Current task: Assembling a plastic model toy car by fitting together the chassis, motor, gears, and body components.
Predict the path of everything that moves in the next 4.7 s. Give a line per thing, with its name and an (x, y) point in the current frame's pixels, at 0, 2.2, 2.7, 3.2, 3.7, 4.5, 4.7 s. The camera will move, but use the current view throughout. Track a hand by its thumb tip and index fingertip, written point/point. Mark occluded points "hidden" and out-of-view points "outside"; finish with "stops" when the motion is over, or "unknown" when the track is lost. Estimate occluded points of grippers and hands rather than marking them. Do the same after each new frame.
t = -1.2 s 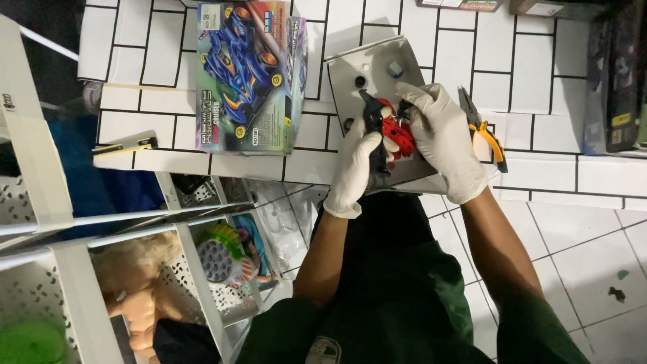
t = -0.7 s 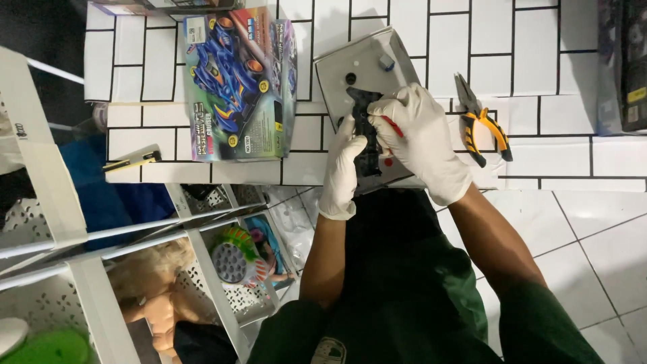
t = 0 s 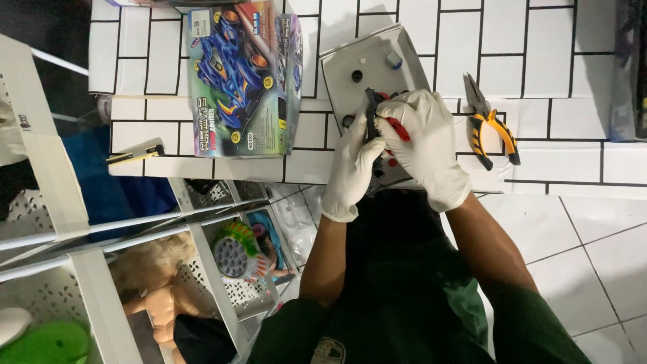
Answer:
cardboard box tray with red car parts: (376, 103) (382, 119) (382, 107) (368, 189) (368, 141) hidden hidden
box lid with blue car picture: hidden hidden (445, 88) (419, 71) (380, 46) (373, 85) (375, 84)
left hand: (379, 134)/(373, 91) (341, 117)/(326, 93) (338, 136)/(334, 94) (321, 197)/(322, 163) (322, 146)/(318, 120) (337, 165)/(327, 115) (341, 155)/(336, 117)
right hand: (381, 118)/(382, 115) (390, 37)/(391, 30) outside/(425, 1) unknown

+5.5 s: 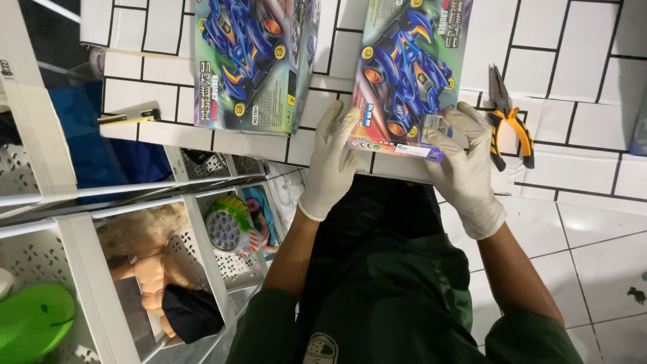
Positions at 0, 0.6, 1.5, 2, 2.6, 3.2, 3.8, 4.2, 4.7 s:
box lid with blue car picture: (408, 73) (405, 70) (403, 70) (409, 68) (229, 37) (235, 38) stops
cardboard box tray with sticker sheet: hidden hidden hidden hidden outside outside (417, 53) (418, 63) (416, 80)
left hand: (356, 146)/(356, 114) (354, 152)/(355, 115) (411, 157)/(431, 127) (371, 141)/(349, 91) (203, 117)/(159, 93) (298, 193)/(302, 174) (377, 130)/(349, 90) (383, 140)/(359, 95) (377, 159)/(366, 121)
right hand: (421, 142)/(423, 129) (420, 156)/(437, 118) (442, 157)/(451, 141) (426, 134)/(443, 111) (275, 143)/(272, 87) outside (388, 135)/(390, 126) (390, 145)/(392, 135) (438, 66)/(433, 54)

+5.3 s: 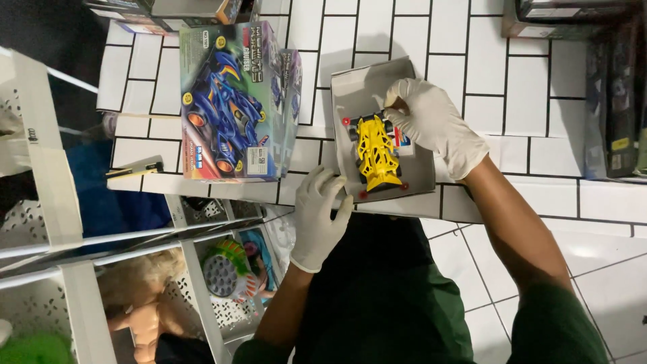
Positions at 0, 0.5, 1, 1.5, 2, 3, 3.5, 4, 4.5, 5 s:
yellow toy car body: (377, 153) (397, 132) (402, 131) (403, 128) (402, 139) (369, 86) (369, 87) (363, 87) (358, 83) (355, 74)
black toy car chassis with motor: (372, 152) (374, 130) (381, 130) (387, 123) (394, 123) (355, 76) (356, 75) (350, 77) (348, 73) (354, 74)
left hand: (347, 196)/(344, 182) (375, 145)/(368, 109) (379, 140)/(374, 125) (384, 136)/(380, 117) (388, 139)/(378, 104) (347, 85)/(329, 64) (352, 81)/(339, 63) (347, 81)/(335, 64) (342, 81)/(324, 62) (353, 72)/(307, 58)
right hand: (394, 111)/(385, 109) (392, 97)/(400, 89) (400, 99)/(392, 97) (399, 106)/(390, 91) (391, 100)/(395, 106) (383, 111)/(393, 114) (375, 127)/(387, 123) (377, 129)/(381, 124) (379, 132)/(378, 107) (374, 129)/(377, 126)

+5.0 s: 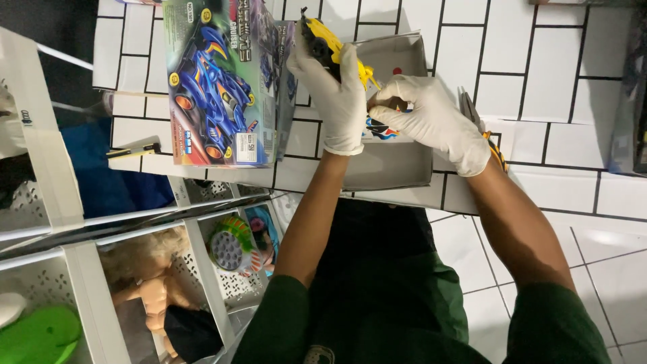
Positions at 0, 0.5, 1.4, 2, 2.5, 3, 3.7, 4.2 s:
yellow toy car body: (342, 53) (346, 58) (344, 66) (363, 75) (335, 88) (341, 127) (352, 128) (352, 128)
black toy car chassis with motor: (326, 59) (328, 66) (328, 66) (345, 65) (337, 82) (331, 101) (362, 124) (366, 125)
left hand: (346, 47)/(297, 31) (335, 54)/(314, 39) (345, 62)/(326, 48) (358, 65)/(360, 64) (349, 76)/(341, 50) (308, 87)/(317, 59) (348, 116)/(354, 100) (346, 104)/(357, 101)
right hand: (372, 111)/(375, 108) (374, 96)/(384, 82) (375, 104)/(365, 83) (390, 108)/(374, 108) (370, 129)/(376, 80) (382, 147)/(377, 102) (358, 125)/(366, 123) (411, 127)/(408, 103)

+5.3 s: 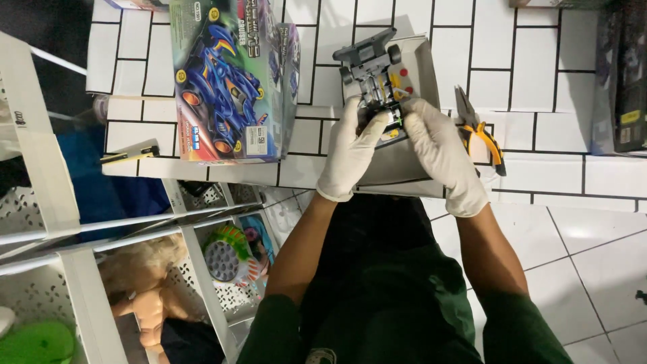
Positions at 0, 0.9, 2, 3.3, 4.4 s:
black toy car chassis with motor: (376, 89) (395, 86) (384, 95) (386, 99) (383, 103)
left hand: (386, 112)/(375, 92) (384, 128)/(382, 139) (383, 145)/(387, 139) (380, 147)/(383, 159) (397, 115)/(393, 109)
right hand: (413, 121)/(398, 114) (418, 110)/(414, 124) (411, 115)/(408, 130) (408, 122)/(405, 133) (403, 133)/(407, 123)

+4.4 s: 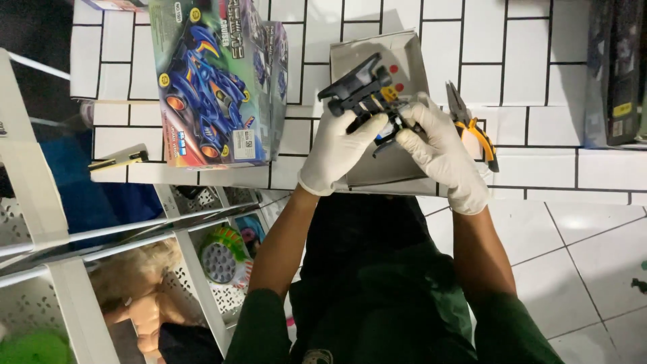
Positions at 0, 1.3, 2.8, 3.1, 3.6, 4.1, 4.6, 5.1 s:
black toy car chassis with motor: (371, 101) (403, 112) (389, 106) stops
small black wheel with axle: hidden hidden (389, 139) (329, 142) (355, 137) (377, 133) (373, 134) (337, 149)
left hand: (385, 112)/(382, 106) (413, 132)/(401, 122) (385, 147)/(381, 146) (298, 143)/(345, 114) (373, 141)/(369, 112) (370, 139)/(364, 133) (368, 138)/(363, 134) (348, 136)/(345, 134)
right hand: (392, 131)/(396, 120) (414, 129)/(413, 78) (388, 134)/(391, 130) (375, 139)/(349, 130) (367, 144)/(365, 126) (374, 130)/(380, 129) (380, 135)/(374, 132) (395, 149)/(408, 106)

